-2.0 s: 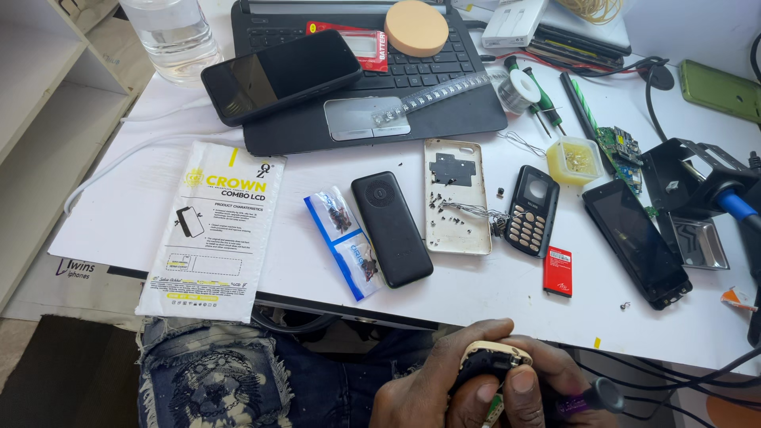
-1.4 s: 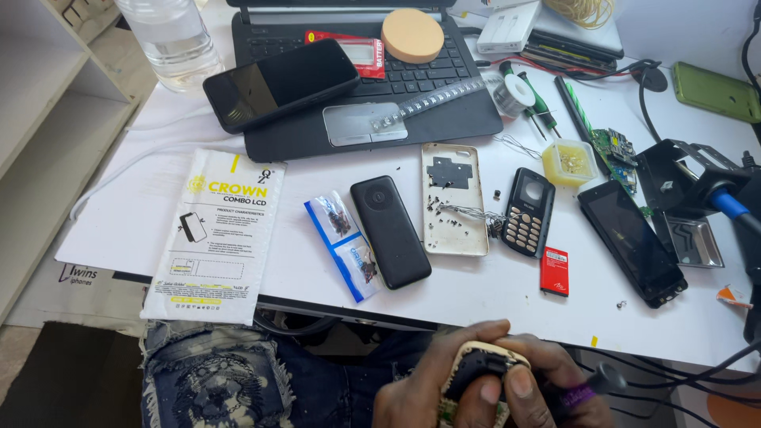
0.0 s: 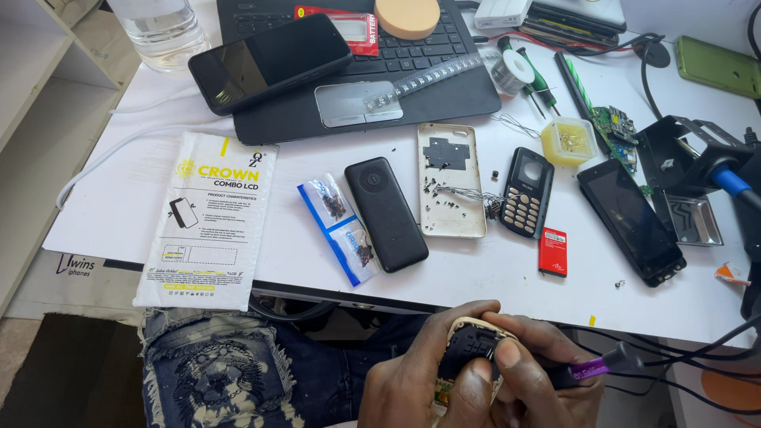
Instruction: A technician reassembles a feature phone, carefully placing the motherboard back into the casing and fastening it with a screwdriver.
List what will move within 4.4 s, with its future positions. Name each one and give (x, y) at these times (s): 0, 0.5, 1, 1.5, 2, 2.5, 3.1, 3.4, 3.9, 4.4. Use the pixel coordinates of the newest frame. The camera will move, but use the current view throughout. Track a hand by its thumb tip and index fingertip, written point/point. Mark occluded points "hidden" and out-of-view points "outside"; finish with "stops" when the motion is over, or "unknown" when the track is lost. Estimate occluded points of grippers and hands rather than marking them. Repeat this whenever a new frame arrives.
gold feature phone body with motherboard: (466, 374) (472, 361) (446, 211) (422, 71) (431, 68) (437, 61) (437, 89) (430, 95) stops
purple and black screwdriver: (583, 372) (586, 353) (574, 214) (537, 38) (528, 87) (547, 79) (532, 93) (528, 81) (515, 83) (507, 84)
left hand: (478, 358)/(495, 304) (485, 341)/(501, 282) (471, 197)/(504, 143) (454, 28)/(466, 8) (451, 26)/outside (457, 47)/(480, 6) (453, 28)/(475, 10) (431, 47)/(459, 8) (437, 60)/(459, 11) (440, 72)/(462, 36)
right hand: (504, 347)/(488, 323) (523, 340)/(499, 299) (487, 191)/(481, 180) (459, 27)/(446, 26) (464, 81)/(465, 53) (467, 76)/(469, 59) (468, 83)/(464, 68) (459, 75)/(460, 43) (445, 75)/(448, 49) (447, 73)/(448, 59)

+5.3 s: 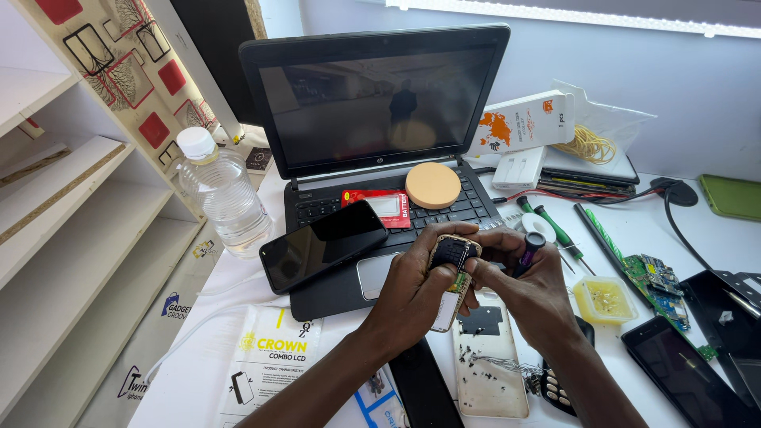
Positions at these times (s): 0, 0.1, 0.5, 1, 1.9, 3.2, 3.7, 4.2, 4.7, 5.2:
gold feature phone body with motherboard: (449, 281) (449, 280) (452, 273) (444, 276) (453, 291) (479, 286) (472, 286) (472, 291) (468, 283) (473, 281)
purple and black screwdriver: (524, 260) (523, 260) (515, 261) (529, 246) (597, 256) hidden (557, 309) (557, 305) (565, 296) (564, 311)
left hand: (446, 258)/(470, 230) (450, 272)/(477, 230) (448, 280)/(478, 237) (436, 266)/(461, 208) (456, 273)/(469, 218) (477, 292)/(491, 218) (475, 279)/(493, 229) (470, 282)/(495, 253) (462, 280)/(494, 244) (465, 279)/(497, 236)
right hand: (466, 263)/(461, 247) (463, 260)/(465, 250) (462, 265)/(466, 257) (483, 235)/(466, 230) (623, 213)/(537, 225) unknown

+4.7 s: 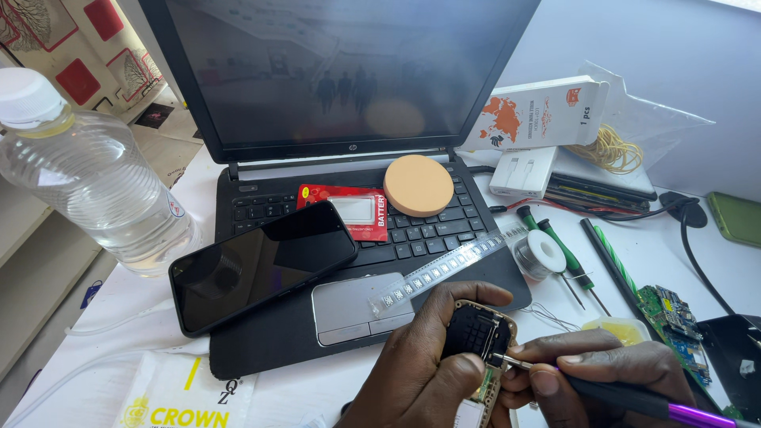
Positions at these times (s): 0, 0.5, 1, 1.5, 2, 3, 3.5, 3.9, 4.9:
gold feature phone body with motherboard: (474, 369) (483, 369) (483, 371) (483, 369) (479, 372) (479, 376) (478, 373) (452, 368) outside
purple and black screwdriver: (612, 395) (596, 399) (591, 396) (586, 402) (582, 404) (599, 406) (595, 407) (680, 347) (624, 403)
left hand: (468, 370)/(510, 304) (475, 372)/(517, 292) (474, 372)/(510, 295) (469, 375)/(510, 297) (463, 381)/(514, 326) (473, 375)/(516, 324) (477, 372)/(517, 331) (473, 335)/(485, 290) outside
right hand: (548, 375)/(578, 360) (553, 390)/(560, 372) (544, 376)/(545, 372) (533, 383)/(536, 371) (520, 376)/(547, 373) (547, 404)/(559, 379) (532, 403)/(560, 380) (591, 330)/(606, 310) outside

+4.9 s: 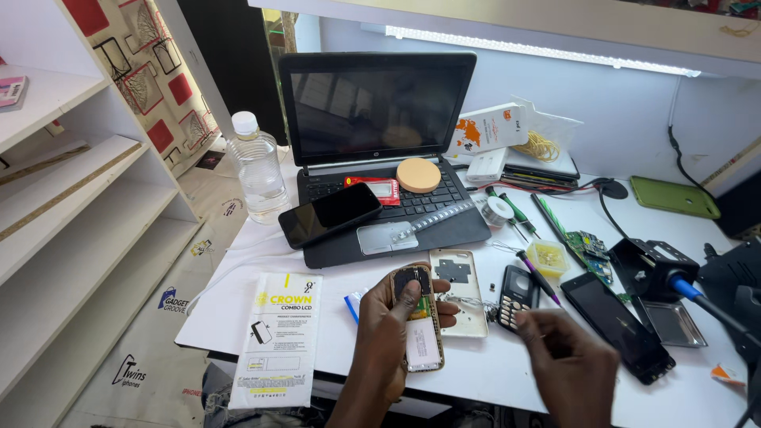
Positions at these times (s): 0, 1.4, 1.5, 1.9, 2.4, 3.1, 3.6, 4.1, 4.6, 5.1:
gold feature phone body with motherboard: (417, 317) outside outside outside outside outside outside outside outside outside
left hand: (417, 281)/(429, 277) outside/(461, 415) outside/(460, 427) outside/(426, 408) outside/(438, 416) outside/(457, 423) outside/(454, 421) outside/(455, 426) outside/(450, 418) (402, 392)/(423, 356)
right hand: (515, 320)/(515, 326) outside outside outside outside outside outside outside outside (495, 421)/(482, 360)

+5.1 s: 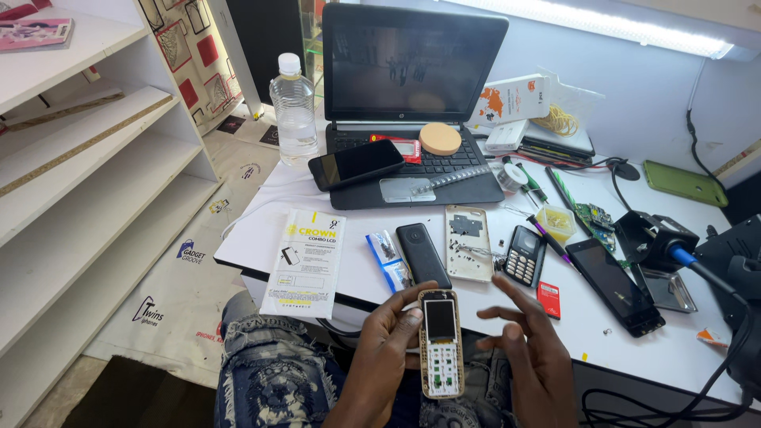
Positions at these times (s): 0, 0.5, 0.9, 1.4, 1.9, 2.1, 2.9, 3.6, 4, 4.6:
gold feature phone body with motherboard: (441, 344) (436, 274) (442, 282) (447, 297) (419, 265) (417, 283) (438, 281) (443, 282) (442, 288) (438, 289)
left hand: (418, 311)/(438, 285) (427, 251)/(428, 228) (417, 238)/(432, 226) (419, 245)/(438, 236) (397, 245)/(413, 238) (408, 243)/(428, 237) (435, 260)/(451, 240) (442, 289)/(442, 249) (445, 286)/(441, 253) (437, 295)/(434, 251)
right hand: (500, 330)/(493, 286) (460, 301)/(453, 280) (466, 314)/(464, 292) (474, 344)/(472, 313) (531, 271)/(533, 272) (550, 253)/(515, 285) (467, 260)/(460, 244) (431, 271)/(443, 238) (459, 253)/(457, 231) (455, 263)/(489, 200)

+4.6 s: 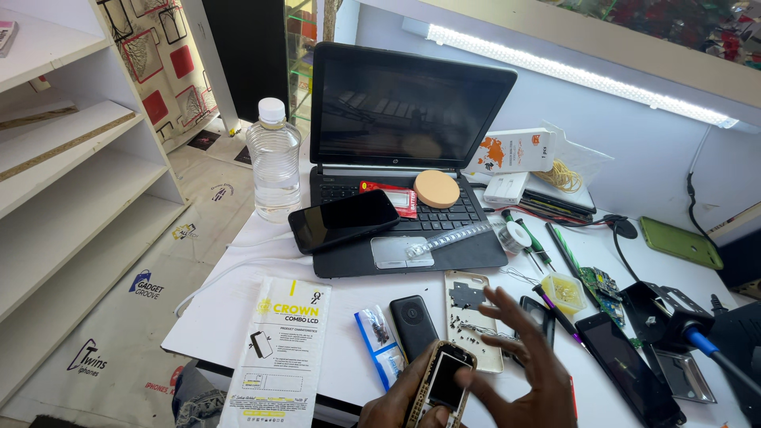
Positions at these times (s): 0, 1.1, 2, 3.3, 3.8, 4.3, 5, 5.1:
gold feature phone body with motherboard: (441, 394) (425, 397) (438, 394) outside outside outside (460, 340) (460, 340)
black phone front cover with keypad: (535, 328) (579, 296) (442, 387) outside outside (508, 418) hidden hidden
left hand: (441, 404)/(435, 339) (378, 373)/(419, 352) (390, 371)/(420, 332) outside/(523, 422) outside outside/(511, 411) (456, 357)/(443, 321) (457, 354)/(444, 322)
right hand: (467, 373)/(505, 290) (569, 291)/(599, 287) (422, 411)/(449, 357) unknown

